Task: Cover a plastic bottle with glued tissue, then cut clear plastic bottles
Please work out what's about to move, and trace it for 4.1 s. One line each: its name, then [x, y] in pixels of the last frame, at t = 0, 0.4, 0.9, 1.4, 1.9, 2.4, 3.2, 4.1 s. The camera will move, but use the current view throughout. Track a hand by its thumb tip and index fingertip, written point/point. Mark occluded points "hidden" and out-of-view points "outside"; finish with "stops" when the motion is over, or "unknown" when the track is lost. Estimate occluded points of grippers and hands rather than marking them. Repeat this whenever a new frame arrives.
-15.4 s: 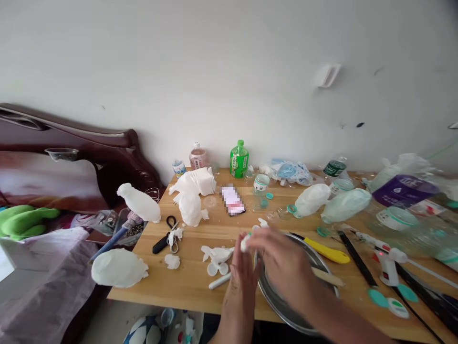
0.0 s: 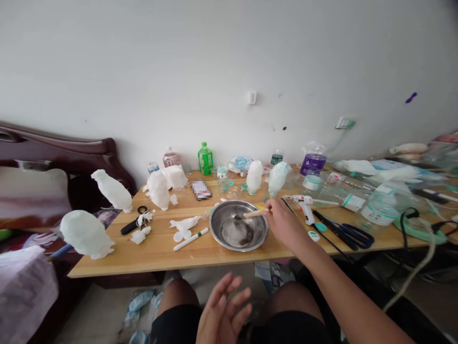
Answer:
stainless steel bowl: [238, 226] [238, 226] [243, 233] [236, 236] [250, 246] [239, 246] [239, 246] [233, 244]
wooden-handled paintbrush: [252, 214] [244, 212] [253, 228] [238, 249] [235, 257] [243, 289] [261, 254] [270, 250]
right hand: [266, 211]/[266, 211] [258, 212]/[244, 212] [258, 208]/[253, 213] [248, 243]/[237, 248] [262, 268]/[236, 265] [279, 324]/[259, 318] [295, 279]/[273, 271] [291, 265]/[282, 259]

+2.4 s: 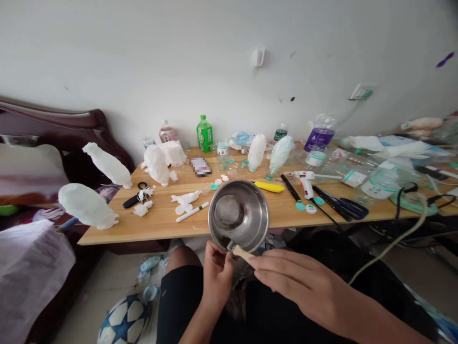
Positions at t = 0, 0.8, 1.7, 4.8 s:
stainless steel bowl: [238, 217] [238, 217] [232, 215] [233, 201]
wooden-handled paintbrush: [241, 252] [259, 224] [267, 220] [255, 205]
left hand: [232, 249]/[225, 257] [232, 248]/[227, 255] [236, 246]/[232, 250] [165, 261]/[157, 256]
right hand: [275, 279]/[258, 275] [291, 243]/[271, 237] [289, 232]/[280, 227] unknown

